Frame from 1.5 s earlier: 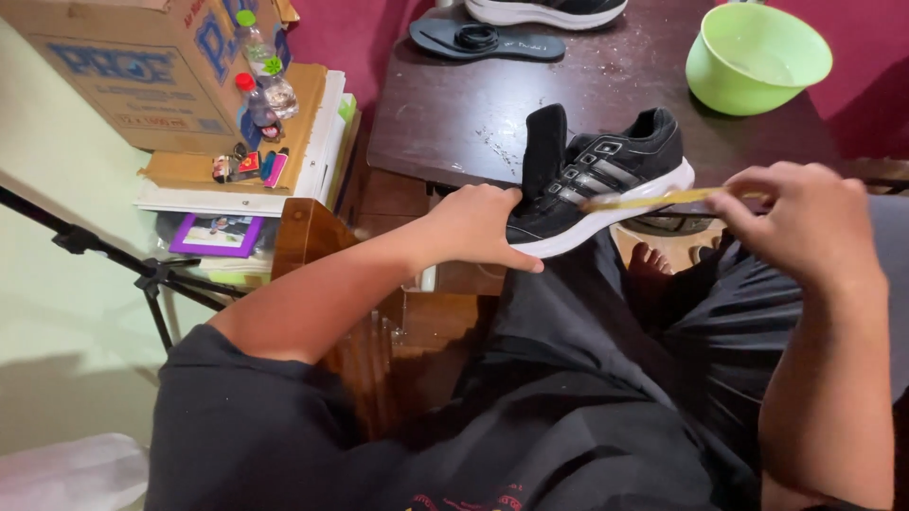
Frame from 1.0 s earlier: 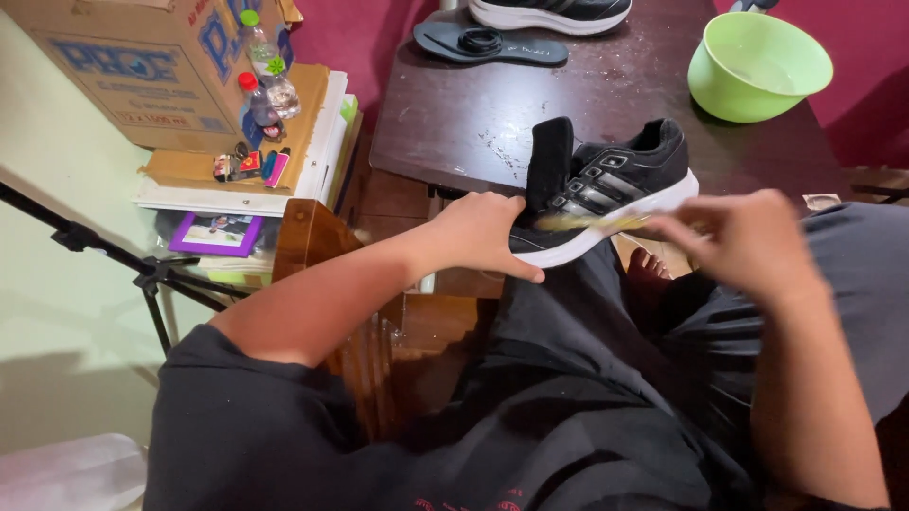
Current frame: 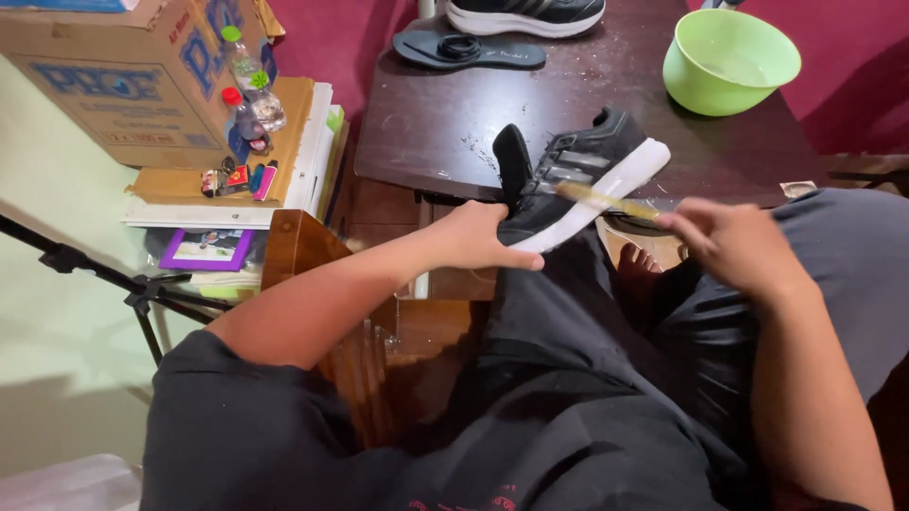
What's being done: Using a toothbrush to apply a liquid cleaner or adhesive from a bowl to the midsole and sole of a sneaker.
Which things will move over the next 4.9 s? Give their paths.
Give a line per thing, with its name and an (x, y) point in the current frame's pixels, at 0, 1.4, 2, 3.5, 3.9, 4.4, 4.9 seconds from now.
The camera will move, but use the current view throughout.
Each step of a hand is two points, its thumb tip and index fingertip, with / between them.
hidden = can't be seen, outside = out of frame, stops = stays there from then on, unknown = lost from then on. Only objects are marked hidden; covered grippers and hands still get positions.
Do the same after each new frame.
yellow toothbrush: (622, 206) (646, 211) (560, 280) (585, 231) (590, 229) (583, 220) (620, 221)
left hand: (541, 265)/(510, 241) (544, 279)/(508, 227) (550, 285)/(513, 222) (539, 251)/(510, 188) stops
right hand: (661, 219)/(681, 243) (683, 226)/(690, 235) (597, 316)/(583, 292) (623, 276)/(604, 246) (617, 268)/(602, 255) (615, 262)/(603, 236) (644, 266)/(639, 235)

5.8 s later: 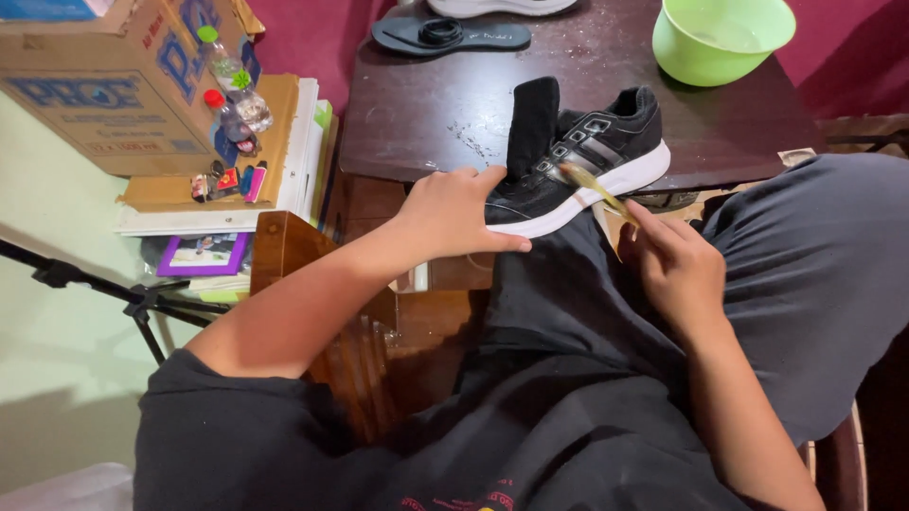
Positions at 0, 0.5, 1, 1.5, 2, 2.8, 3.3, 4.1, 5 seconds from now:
yellow toothbrush: (604, 196) (600, 200) (610, 196) (612, 186) (632, 207) (573, 189) (581, 183) (647, 185) (592, 168)
left hand: (526, 249)/(500, 178) (527, 251)/(500, 180) (531, 248)/(501, 179) (535, 251)/(502, 186) (533, 257)/(502, 193) (532, 264)/(505, 194) (534, 253)/(502, 190) (533, 233)/(501, 167) (546, 240)/(563, 234)
right hand: (639, 235)/(628, 206) (646, 244)/(631, 215) (649, 238)/(634, 207) (655, 227)/(643, 199) (679, 246)/(660, 217) (622, 217)/(601, 196) (622, 214)/(608, 190) (685, 229)/(672, 196) (634, 202)/(615, 176)

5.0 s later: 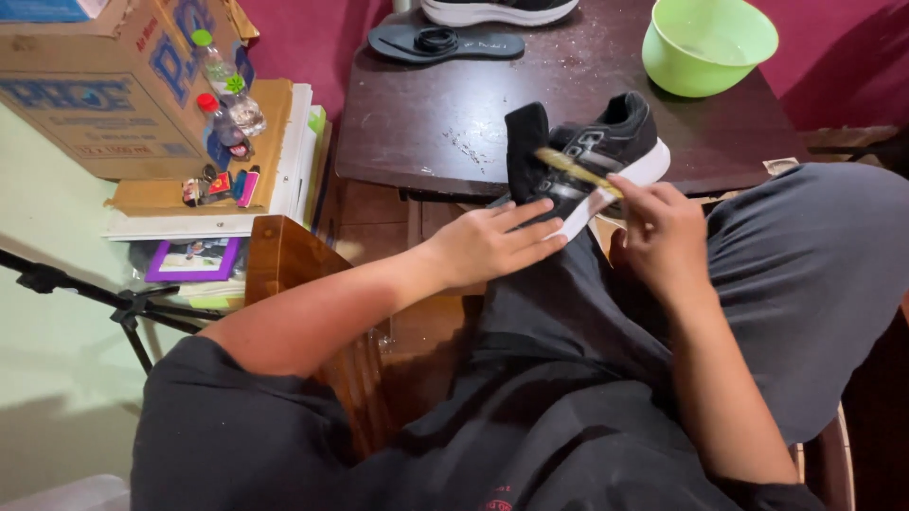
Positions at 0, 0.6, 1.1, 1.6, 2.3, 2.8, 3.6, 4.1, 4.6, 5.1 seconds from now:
yellow toothbrush: (587, 175) (571, 167) (561, 165) (623, 187) (618, 188) (620, 167) (623, 161) (610, 173) (593, 186) (614, 160)
left hand: (544, 244)/(560, 238) (535, 232)/(554, 231) (507, 209)/(559, 226) (498, 211)/(557, 222) (501, 212)/(559, 223) (501, 212)/(560, 228) stops
right hand: (628, 208)/(610, 182) (612, 198)/(596, 174) (608, 196)/(588, 171) (660, 220)/(646, 195) (658, 224)/(642, 198) (664, 208)/(646, 180) (673, 183)/(652, 168) (662, 197)/(639, 177) (638, 202)/(622, 187) (653, 180)/(645, 163)

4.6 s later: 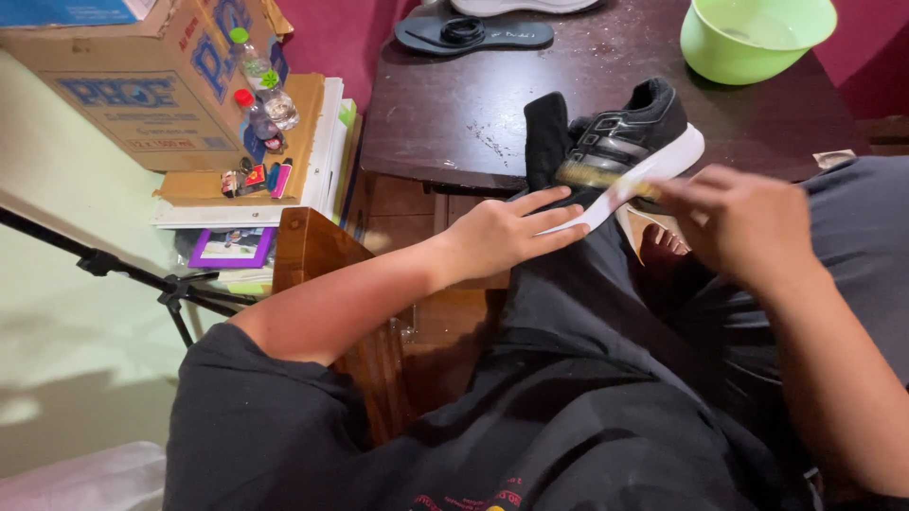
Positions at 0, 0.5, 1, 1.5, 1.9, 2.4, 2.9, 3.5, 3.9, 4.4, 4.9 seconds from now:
black sneaker with white sole: (616, 155) (616, 156) (613, 153) (609, 151) (603, 139) (610, 145) (607, 139) (608, 139) (609, 149) stops
yellow toothbrush: (619, 182) (643, 155) (660, 132) (676, 141) (656, 160) (640, 171) (625, 176) (638, 177) (694, 133) (704, 134) (703, 136)
left hand: (523, 212)/(582, 229) (519, 214)/(583, 229) (522, 213)/(583, 225) (539, 217)/(580, 217) (533, 225)/(570, 199) (535, 219)/(573, 210) (532, 223)/(571, 201) (542, 219)/(567, 195) (543, 237)/(564, 213) (537, 232)/(576, 195) (533, 220)/(574, 190)
right hand: (667, 199)/(650, 183) (684, 176)/(676, 158) (713, 155)/(700, 135) (730, 166)/(718, 146) (695, 183)/(682, 159) (684, 198)/(665, 177) (668, 202)/(654, 179) (674, 198)/(662, 176) (727, 171)/(718, 144) (736, 166)/(734, 140) (737, 173)/(735, 144)

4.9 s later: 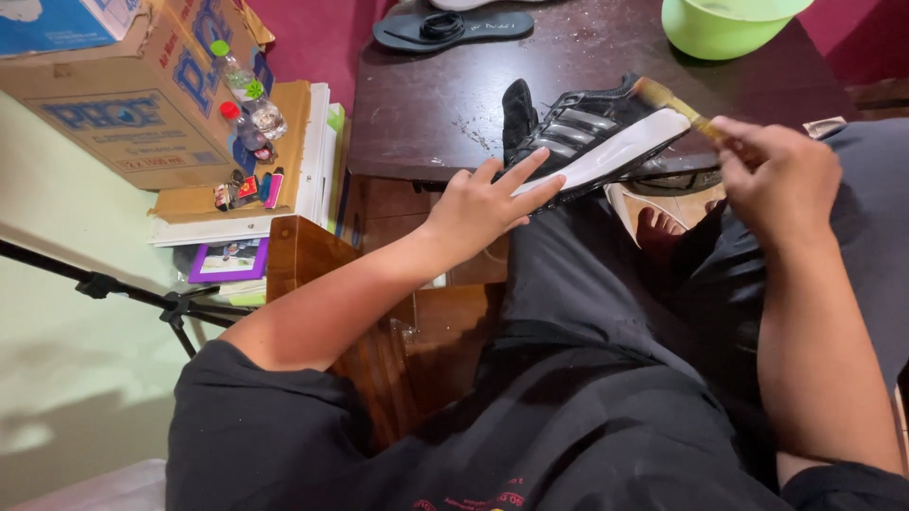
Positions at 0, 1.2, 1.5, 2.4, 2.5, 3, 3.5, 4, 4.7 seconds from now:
yellow toothbrush: (687, 114) (614, 177) (639, 136) (599, 157) (645, 87) (584, 161) (595, 158) (605, 148) (647, 94)
left hand: (522, 212)/(559, 179) (492, 202)/(566, 198) (525, 220)/(527, 159) (516, 218)/(512, 156) (521, 215)/(508, 159) (487, 176)/(519, 154) (506, 209)/(530, 163) (503, 221)/(526, 162) (498, 205)/(523, 158)
right hand: (724, 149)/(720, 120) (666, 196)/(644, 181) (677, 165)/(670, 147) (644, 174)/(627, 161) (685, 120)/(677, 89) (632, 188)/(615, 167) (642, 174)/(633, 166) (661, 168)/(637, 159) (681, 132)/(681, 110)

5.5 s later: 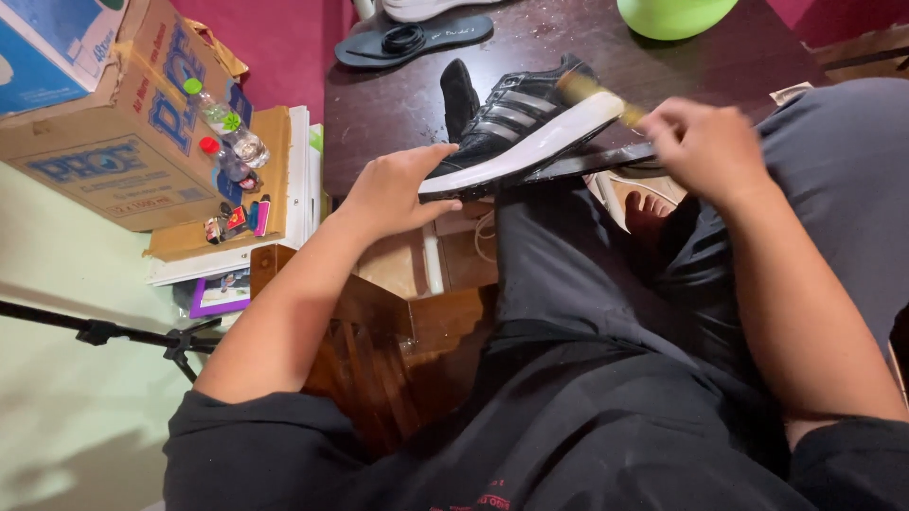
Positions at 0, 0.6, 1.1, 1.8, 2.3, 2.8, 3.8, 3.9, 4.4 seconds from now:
black sneaker with white sole: (523, 128) (520, 127) (512, 138) (504, 130) (518, 129) (521, 128) (525, 132) (527, 131) (533, 134)
yellow toothbrush: (611, 102) (603, 105) (595, 133) (605, 114) (621, 97) (623, 99) (596, 143) (609, 117) (611, 110)
left hand: (458, 206)/(455, 147) (462, 208)/(455, 151) (426, 203)/(448, 145) (430, 190)/(428, 134) (446, 191)/(436, 137) (448, 192)/(440, 136) (447, 194)/(445, 141) (453, 193)/(445, 138) (454, 196)/(452, 144)
right hand: (647, 123)/(647, 129) (643, 121)/(643, 128) (640, 133)/(641, 145) (642, 128)/(643, 133) (659, 114)/(659, 124) (663, 116)/(663, 124) (635, 151)/(638, 159) (645, 128)/(640, 142) (647, 128)/(641, 146)

